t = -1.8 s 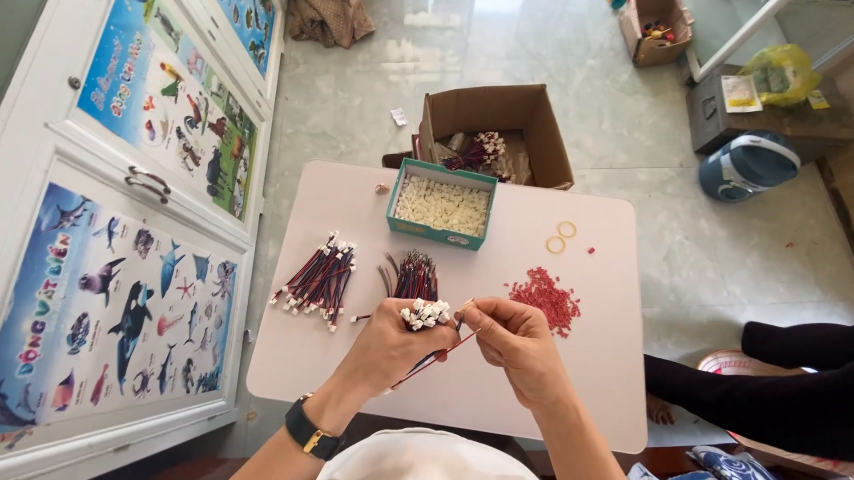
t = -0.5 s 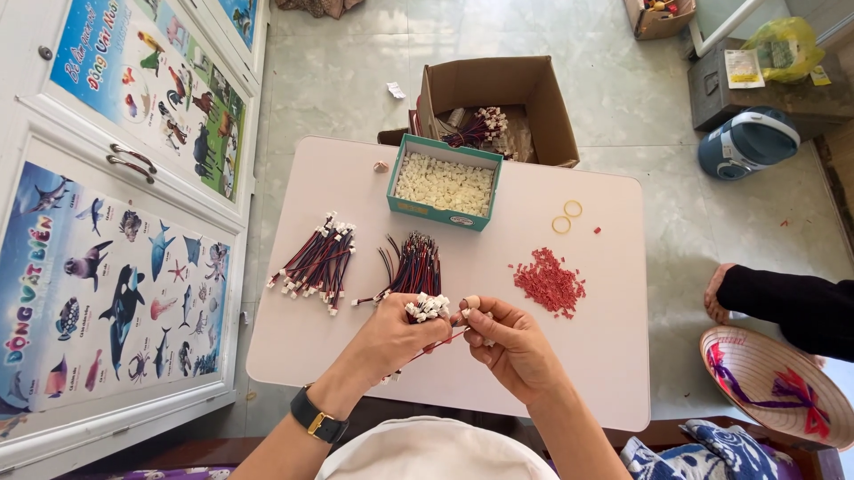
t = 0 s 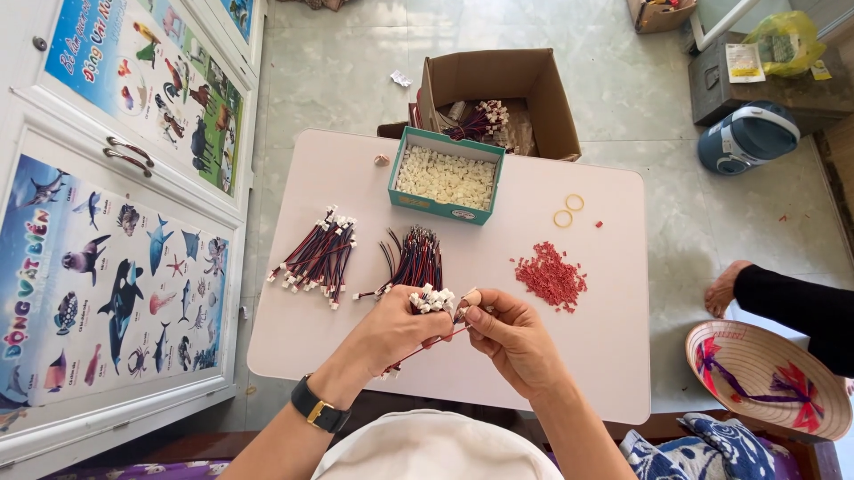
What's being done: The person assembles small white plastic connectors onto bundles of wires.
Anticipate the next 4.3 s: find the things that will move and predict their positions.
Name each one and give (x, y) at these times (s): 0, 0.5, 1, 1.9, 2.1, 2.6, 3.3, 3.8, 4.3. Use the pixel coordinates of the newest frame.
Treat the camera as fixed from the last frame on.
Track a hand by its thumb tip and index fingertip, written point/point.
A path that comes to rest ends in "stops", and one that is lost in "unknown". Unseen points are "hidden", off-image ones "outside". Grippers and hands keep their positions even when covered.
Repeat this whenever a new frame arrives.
bundle of wires with white connectors: (428, 304) (426, 302) (425, 297) (427, 296) (427, 296) (419, 288) (419, 293) (431, 279) (441, 290)
left hand: (448, 325)/(441, 338) (449, 322)/(443, 336) (448, 312)/(444, 323) (456, 315)/(448, 317) (454, 316)/(446, 318) (445, 296)/(442, 303) (441, 299)/(434, 309) (456, 287)/(455, 294) (466, 306)/(463, 312)
right hand: (474, 310)/(466, 305) (475, 311)/(466, 306) (469, 308)/(462, 302) (478, 305)/(470, 299) (477, 304)/(470, 300) (476, 295)/(465, 300) (467, 312)/(469, 316) (463, 324)/(469, 331) (466, 324)/(470, 332)

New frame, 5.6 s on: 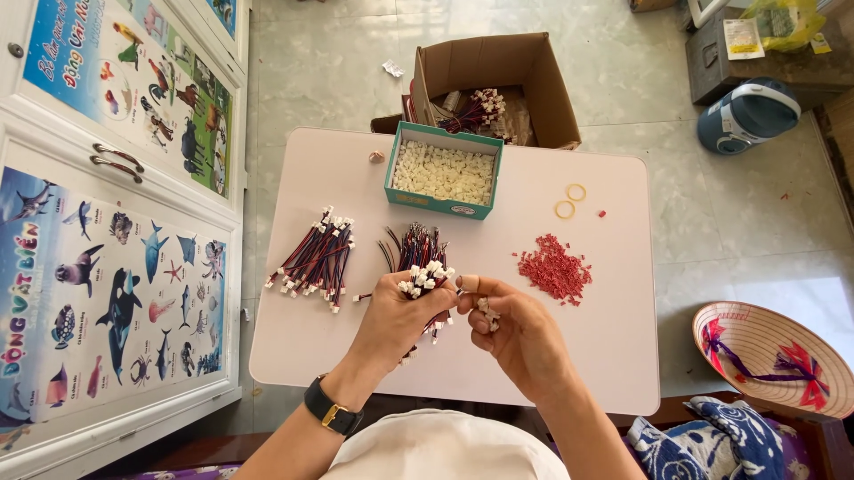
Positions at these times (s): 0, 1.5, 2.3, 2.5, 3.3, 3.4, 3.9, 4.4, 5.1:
bundle of wires with white connectors: (426, 283) (431, 292) (434, 284) (435, 285) (431, 290) (435, 307) (446, 287) (415, 262) (444, 280)
red and black wire pair: (442, 315) (434, 328) (443, 342) (441, 344) hidden hidden hidden hidden hidden
red and black wire pair: hidden hidden hidden hidden (455, 274) (448, 274) (469, 270) (445, 312) (453, 325)
left hand: (452, 292)/(454, 300) (460, 301)/(468, 308) (465, 301)/(462, 309) (461, 305)/(459, 314) (457, 303)/(449, 308) (455, 323)/(454, 322) (473, 306)/(468, 308) (447, 272)/(451, 276) (472, 293)/(472, 302)
right hand: (484, 295)/(463, 285) (487, 301)/(478, 294) (495, 298)/(486, 288) (491, 300)/(484, 291) (447, 322)/(458, 315) (449, 322)/(459, 319) (481, 319)/(481, 322) (467, 333)/(459, 331) (502, 284)/(483, 278)

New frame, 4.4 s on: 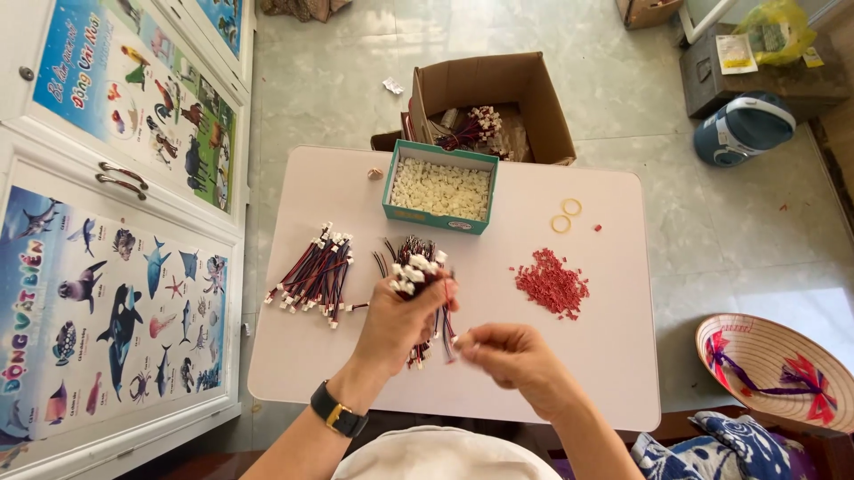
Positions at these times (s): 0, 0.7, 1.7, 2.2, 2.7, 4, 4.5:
bundle of wires with white connectors: (416, 275) (446, 293) (464, 311) (470, 312) (466, 306) (425, 284) (455, 305)
red and black wire pair: (447, 324) (454, 338) (460, 357) (463, 357) (455, 356) hidden hidden
red and black wire pair: hidden hidden hidden hidden hidden (457, 313) (482, 294)
left hand: (448, 284)/(452, 288) (473, 305)/(473, 314) (482, 329)/(478, 338) (488, 329)/(476, 337) (484, 327)/(484, 332) (442, 285)/(445, 293) (476, 325)/(473, 326)
right hand: (469, 345)/(461, 343) (503, 296)/(484, 290) (514, 309)/(496, 309) (514, 314)/(496, 312) (503, 319)/(490, 322) (456, 340)/(467, 334) (476, 338)/(482, 343)

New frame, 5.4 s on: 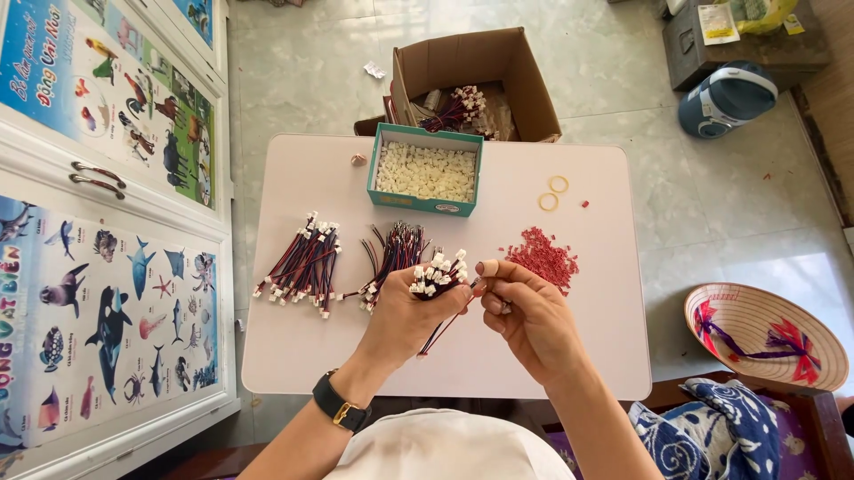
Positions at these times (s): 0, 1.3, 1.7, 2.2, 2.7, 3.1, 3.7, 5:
bundle of wires with white connectors: (438, 279) (452, 282) (453, 281) (444, 287) (444, 286) (441, 288) (432, 283) (421, 258)
red and black wire pair: (446, 324) (466, 319) (467, 318) (452, 332) (467, 305) (437, 334) hidden hidden
left hand: (466, 289)/(465, 296) (468, 302)/(461, 309) (471, 303)/(471, 303) (467, 308)/(461, 311) (464, 306)/(450, 311) (463, 308)/(453, 316) (450, 301)/(447, 302) (448, 272)/(443, 280)
right hand: (499, 280)/(483, 269) (489, 303)/(482, 294) (489, 300)/(481, 292) (497, 293)/(488, 283) (489, 299)/(480, 287) (487, 300)/(479, 289) (473, 298)/(463, 292) (458, 322)/(466, 319)

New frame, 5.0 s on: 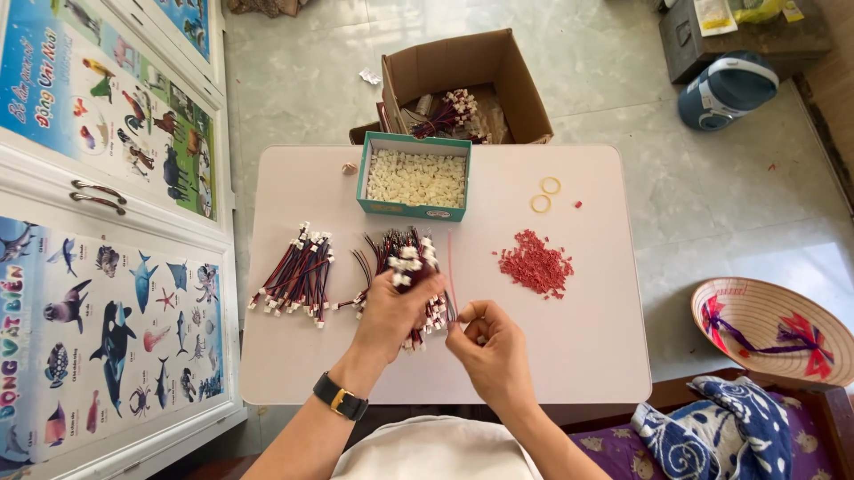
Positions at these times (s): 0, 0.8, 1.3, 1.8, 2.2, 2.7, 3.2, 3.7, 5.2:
bundle of wires with white connectors: (412, 267) (424, 286) (440, 295) (443, 296) (448, 302) (448, 298) (450, 289) (447, 299) (431, 299)
red and black wire pair: (451, 284) (439, 330) (441, 345) (433, 350) (435, 356) (434, 355) (435, 350) hidden hidden
left hand: (440, 280)/(435, 289) (449, 302)/(453, 304) (459, 315)/(459, 324) (458, 317)/(474, 301) (463, 321)/(469, 323) (460, 320)/(459, 327) (468, 313)/(467, 316) (461, 309)/(456, 295) (457, 316)/(455, 315)
right hand: (452, 329)/(459, 326) (498, 297)/(488, 288) (492, 306)/(478, 299) (490, 309)/(467, 299) (492, 305)/(478, 300) (493, 310)/(479, 300) (490, 305)/(476, 296) (487, 300)/(475, 293) (472, 321)/(470, 324)

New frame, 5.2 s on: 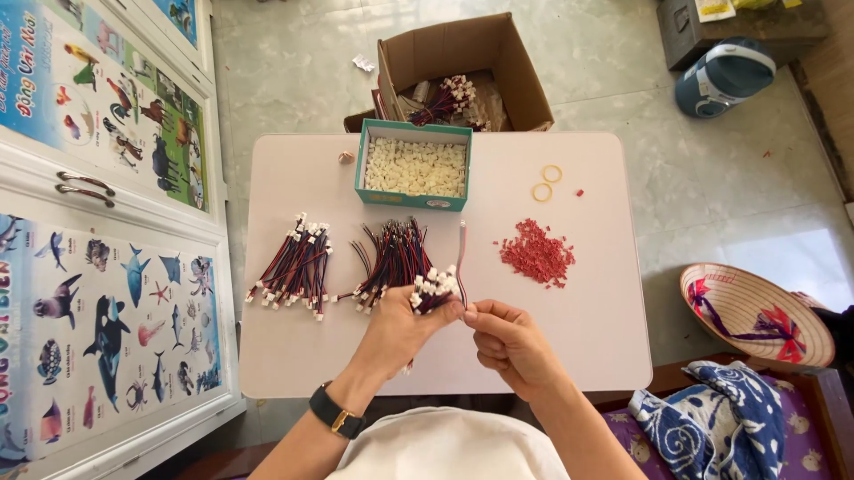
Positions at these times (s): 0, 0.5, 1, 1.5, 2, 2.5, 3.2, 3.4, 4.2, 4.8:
bundle of wires with white connectors: (432, 292) (411, 264) (443, 284) (438, 284) (436, 282) (441, 291) (440, 287) (454, 293) stops
red and black wire pair: (460, 269) (435, 319) (457, 335) (452, 329) (445, 330) (445, 336) (438, 333) (451, 341) (449, 342) (446, 349)
left hand: (459, 309)/(457, 307) (439, 278)/(442, 280) (475, 301)/(474, 307) (466, 300)/(468, 306) (460, 302)/(455, 314) (463, 315)/(459, 323) (456, 310)/(458, 310) (470, 317)/(467, 322) (463, 316)/(457, 327) (465, 319)/(455, 333)
right hand: (473, 313)/(472, 316) (453, 347)/(448, 343) (505, 281)/(494, 290) (494, 283)/(478, 288) (497, 293)/(484, 281) (498, 293)/(481, 293) (494, 302)/(473, 290) (502, 301)/(500, 302) (499, 301)/(482, 295) (490, 311)/(476, 304)

